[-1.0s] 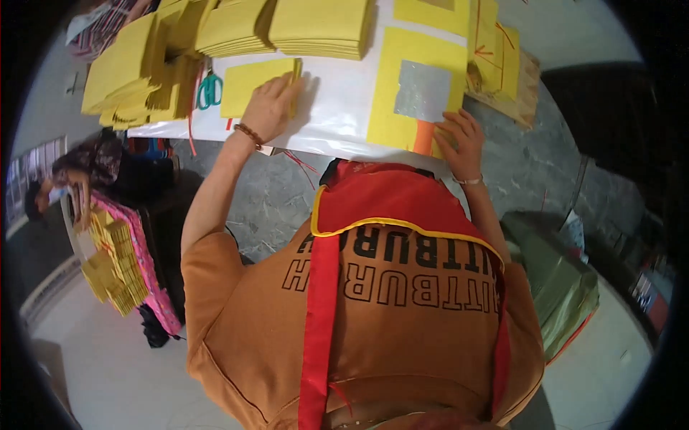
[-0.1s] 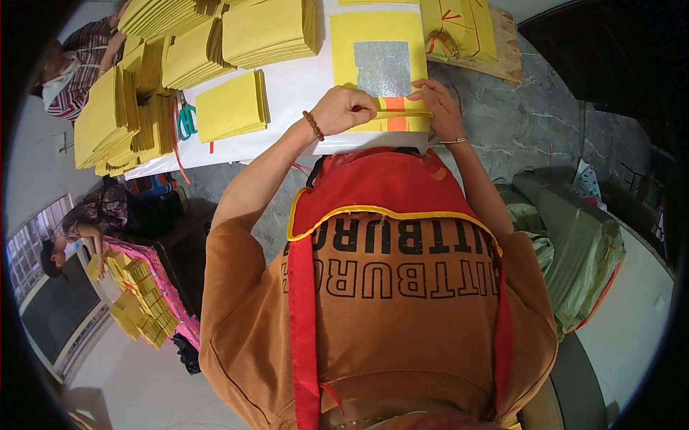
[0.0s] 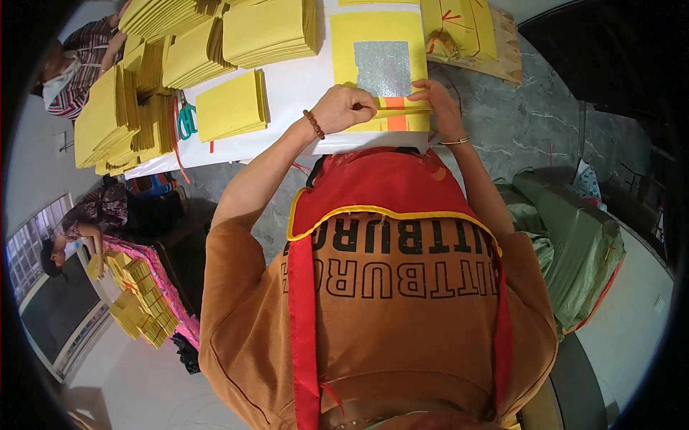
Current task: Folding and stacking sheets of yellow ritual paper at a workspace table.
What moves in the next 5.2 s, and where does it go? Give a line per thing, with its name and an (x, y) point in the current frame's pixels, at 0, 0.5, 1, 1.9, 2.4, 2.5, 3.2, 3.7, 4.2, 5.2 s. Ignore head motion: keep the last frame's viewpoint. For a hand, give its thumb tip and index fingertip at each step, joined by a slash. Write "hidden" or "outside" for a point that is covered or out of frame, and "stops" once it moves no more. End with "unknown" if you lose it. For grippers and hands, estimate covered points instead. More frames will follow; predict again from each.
yellow ritual paper with silver foil square and orange stripe: (380, 67) (380, 59) (384, 73) (379, 74) (379, 74) (382, 72) (222, 113) (222, 104) stops
left hand: (369, 113)/(371, 114) (340, 99)/(359, 82) (346, 98)/(347, 90) (394, 115)/(401, 82) (388, 107)/(400, 80) (389, 103)/(402, 76) (229, 121)/(236, 97) (239, 132)/(247, 98) (371, 125)/(380, 108) (369, 112)/(370, 111)
right hand: (425, 91)/(413, 96) (414, 103)/(413, 91) (413, 108)/(411, 93) (413, 90)/(417, 73) (413, 124)/(410, 100) (422, 122)/(415, 97) (444, 97)/(437, 82) (424, 115)/(422, 99) (413, 116)/(412, 104) (419, 111)/(416, 101)

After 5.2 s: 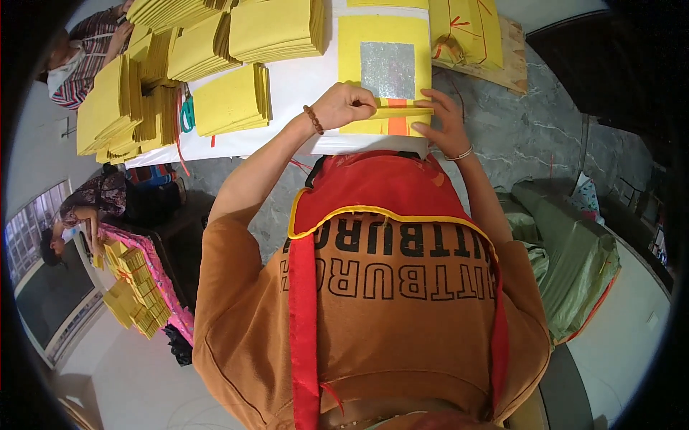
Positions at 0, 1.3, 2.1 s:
left hand: (371, 115)/(372, 114) (349, 80)/(340, 88) (394, 109)/(398, 75)
right hand: (421, 117)/(418, 106) (413, 88)/(418, 74) (413, 81)/(417, 73)

